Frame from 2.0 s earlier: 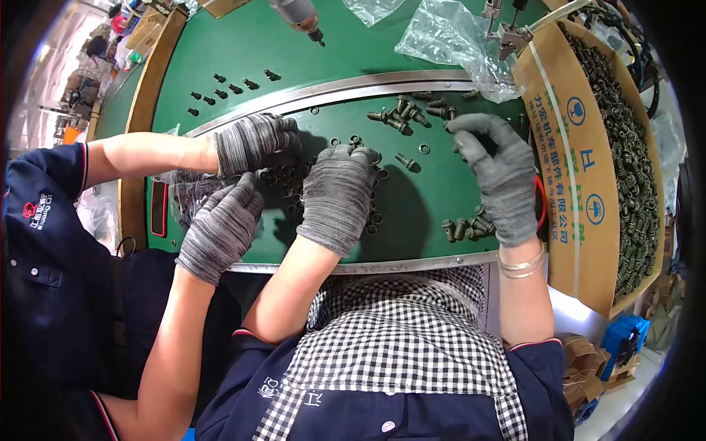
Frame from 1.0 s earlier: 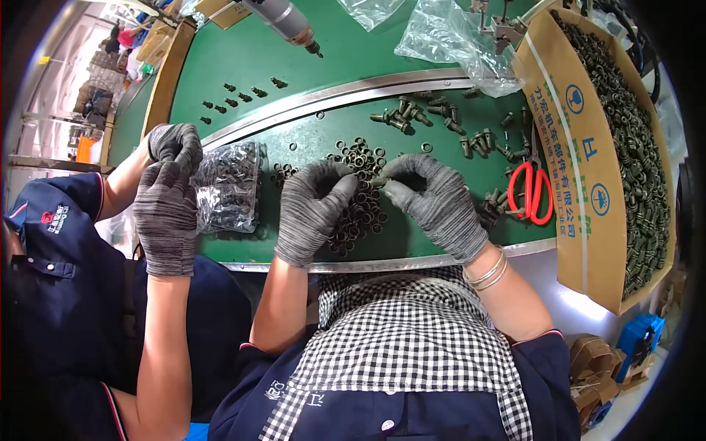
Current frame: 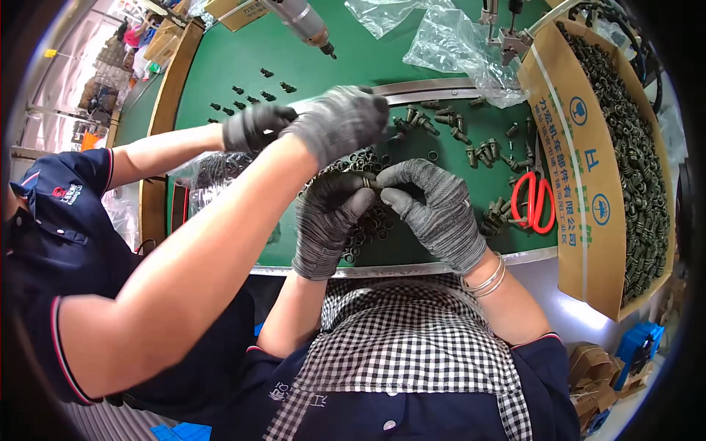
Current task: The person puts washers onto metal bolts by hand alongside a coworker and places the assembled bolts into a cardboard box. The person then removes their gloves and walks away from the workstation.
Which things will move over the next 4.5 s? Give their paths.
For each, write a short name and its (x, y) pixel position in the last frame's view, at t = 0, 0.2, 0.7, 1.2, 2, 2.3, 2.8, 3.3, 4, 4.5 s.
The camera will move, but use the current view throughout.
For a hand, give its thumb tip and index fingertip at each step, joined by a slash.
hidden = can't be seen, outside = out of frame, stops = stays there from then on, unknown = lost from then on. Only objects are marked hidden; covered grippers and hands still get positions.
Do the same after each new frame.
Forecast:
dark metal bolt: (373, 183) (386, 187) (412, 205) (675, 206) hidden hidden hidden hidden hidden hidden
dark metal bolt: hidden hidden hidden (452, 178) (411, 166) (437, 173) (448, 213) (415, 210) (368, 187) (365, 191)
metal washer: (366, 182) (381, 187) hidden hidden hidden hidden hidden hidden hidden hidden
left hand: (367, 196)/(360, 183) (381, 197)/(371, 183) (411, 227)/(403, 201) (461, 248)/(463, 209) (373, 185)/(375, 171) (393, 156)/(387, 137) (382, 195)/(377, 183) (361, 194)/(361, 174) (355, 197)/(352, 184) (359, 202)/(355, 189)
right hand: (388, 195)/(386, 180) (402, 194)/(398, 179) (416, 214)/(412, 195) (672, 219)/(674, 206) (420, 171)/(420, 150) (442, 181)/(445, 164) (449, 222)/(453, 205) (418, 218)/(422, 199) (367, 195)/(373, 180) (371, 194)/(371, 191)

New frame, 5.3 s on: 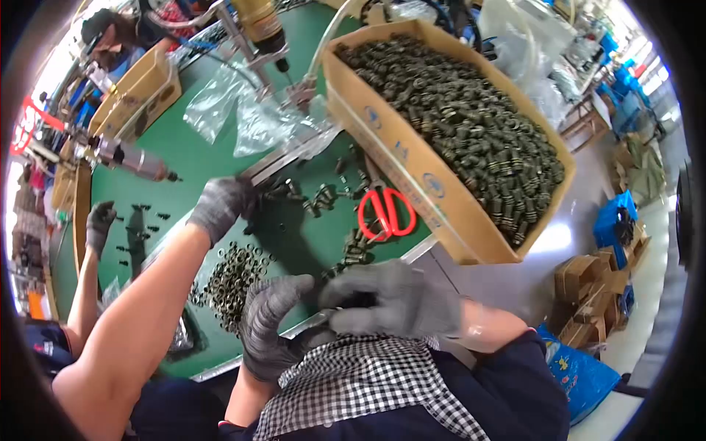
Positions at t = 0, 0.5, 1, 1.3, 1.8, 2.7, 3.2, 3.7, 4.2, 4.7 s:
dark metal bolt: (233, 235) (233, 235) (233, 235) (233, 235) (200, 229) (229, 293) (254, 304) hidden hidden hidden
dark metal bolt: hidden hidden hidden hidden hidden hidden hidden hidden (313, 285) (308, 266)
left hand: (338, 331)/(300, 286) (266, 298)/(253, 282) (236, 303)/(220, 292) (243, 289)/(228, 279) (236, 290)/(231, 283) (253, 293)/(243, 285) (279, 302)/(269, 285) (295, 306)/(280, 291) (239, 310)/(229, 300) (249, 305)/(236, 300)
right hand: (338, 322)/(328, 300) (503, 153)/(508, 132) (289, 231)/(284, 222) (292, 234)/(284, 222) (222, 215)/(216, 215) (258, 293)/(258, 280) (275, 296)/(277, 280) (526, 151)/(522, 140) (344, 290)/(334, 267) (319, 267)/(311, 257)

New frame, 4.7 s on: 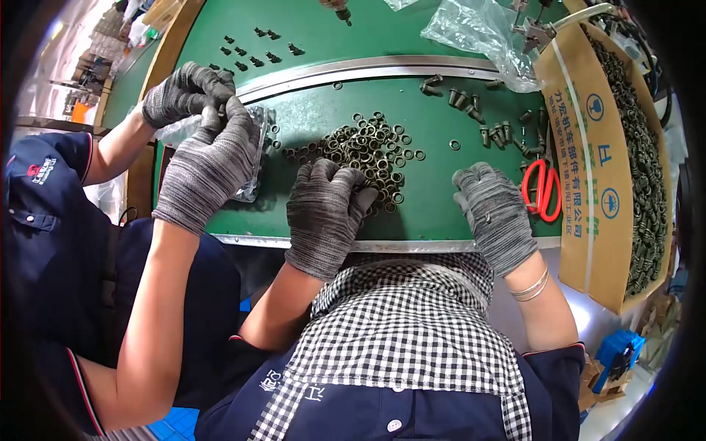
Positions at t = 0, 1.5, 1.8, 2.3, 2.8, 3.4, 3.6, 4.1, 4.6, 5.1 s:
dark metal bolt: (460, 190) (444, 221) hidden hidden hidden hidden hidden hidden hidden hidden
dark metal bolt: hidden hidden hidden hidden hidden (457, 191) (436, 181) (404, 179) (409, 172) (452, 183)
left hand: (369, 192)/(357, 177) (434, 255)/(427, 224) (434, 211)/(433, 179) (363, 184)/(356, 168) (373, 195)/(367, 172) (384, 177)/(379, 166) (389, 180)/(386, 173) (383, 184)/(397, 177) (397, 179)/(403, 158) (452, 198)/(458, 168)
right hand: (462, 197)/(462, 182) (443, 243)/(441, 223) (671, 236)/(679, 223) (545, 230)/(553, 205) (428, 191)/(430, 175) (445, 195)/(450, 179) (435, 182)/(436, 170) (414, 178)/(409, 167) (412, 179)/(415, 173) (466, 187)/(447, 177)

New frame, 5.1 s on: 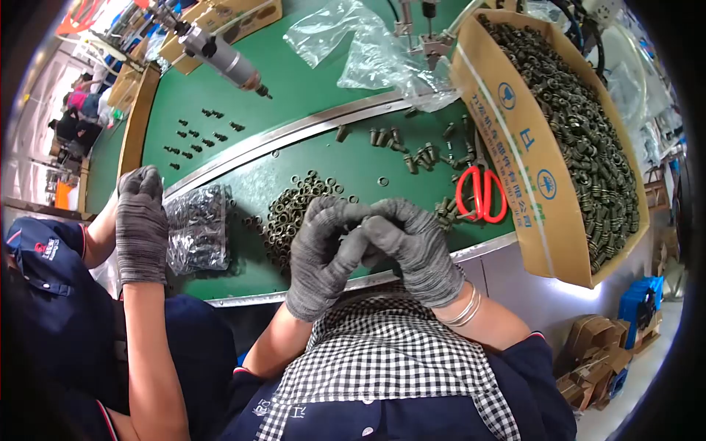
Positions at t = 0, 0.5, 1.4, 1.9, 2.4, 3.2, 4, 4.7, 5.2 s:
dark metal bolt: hidden hidden hidden (387, 178) (334, 216) (302, 224) (306, 226) (326, 232) (327, 224)
metal washer: hidden hidden hidden hidden hidden hidden (304, 222) (320, 232) (323, 224)
left hand: (363, 236)/(363, 209) (402, 258)/(390, 215) (302, 239)/(294, 226) (309, 228)/(312, 212) (300, 223)/(298, 211) (283, 217)/(277, 205) (298, 228)/(294, 215) (314, 239)/(309, 223) (318, 236)/(312, 223)
right hand: (368, 224)/(358, 219) (604, 227)/(609, 210) (408, 173)/(399, 150) (388, 183)/(390, 172) (337, 223)/(337, 212) (309, 236)/(310, 221) (318, 239)/(318, 225) (336, 237)/(335, 221) (336, 232)/(335, 218)

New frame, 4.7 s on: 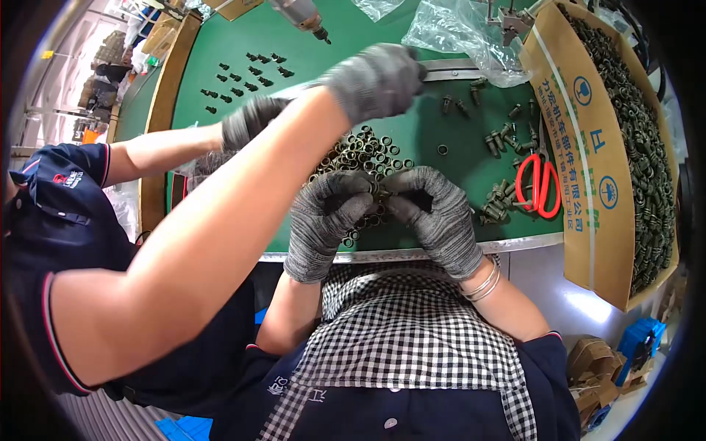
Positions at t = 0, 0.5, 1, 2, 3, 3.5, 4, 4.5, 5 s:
dark metal bolt: (381, 194) (384, 186) (415, 173) (391, 195) (450, 250) hidden hidden hidden hidden
dark metal bolt: hidden hidden hidden hidden hidden hidden hidden (428, 144) (405, 180)
metal washer: (374, 193) (378, 185) (410, 171) (390, 195) hidden hidden hidden hidden hidden
left hand: (366, 201)/(362, 182) (369, 198)/(365, 182) (388, 209)/(381, 190) (381, 205)/(376, 186) (459, 286)/(465, 247) (418, 213)/(417, 193) (374, 203)/(365, 188) (374, 193)/(363, 174) (372, 183)/(367, 170)
right hand: (391, 202)/(392, 184) (393, 196)/(393, 181) (424, 182)/(425, 172) (399, 203)/(399, 189) (467, 268)/(474, 235) (673, 237)/(678, 232) (493, 144)/(495, 125) (432, 155)/(430, 140) (411, 192)/(412, 174)

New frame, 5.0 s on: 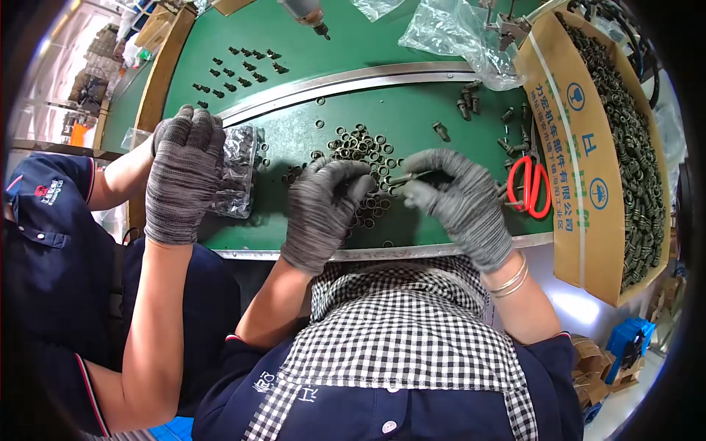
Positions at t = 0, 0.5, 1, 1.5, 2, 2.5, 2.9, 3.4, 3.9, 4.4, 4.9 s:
red-handled scissors: (529, 176) (529, 176) (529, 176) (529, 176) (529, 176) (529, 176) (516, 186) (514, 174) (521, 167) (518, 168) (530, 176)
dark metal bolt: (402, 179) (392, 184) (408, 210) hidden hidden hidden hidden hidden hidden hidden hidden
metal washer: (373, 174) (386, 180) (411, 211) hidden hidden hidden hidden hidden hidden hidden hidden
bunch of metal bolts: (493, 201) (493, 201) (493, 201) (493, 201) (487, 216) (428, 170) (438, 159) (428, 157) (419, 156) (419, 156) (439, 167)
left hand: (367, 180)/(362, 168) (384, 190)/(382, 176) (410, 226)/(406, 209) (429, 217)/(427, 198) (398, 206)/(397, 193) (379, 204)/(378, 192) (452, 190)/(456, 164) (477, 163)/(484, 126) (499, 177)/(502, 157) (490, 177)/(484, 161) (430, 187)/(434, 159)
right hand: (408, 190)/(408, 172) (397, 205)/(406, 187) (417, 219)/(418, 201) (676, 223)/(678, 214) (490, 226)/(495, 197) (466, 165)/(485, 129) (481, 124)/(501, 99) (516, 204)/(528, 179) (528, 192)/(531, 181) (525, 192)/(528, 185) (475, 98)/(478, 86)

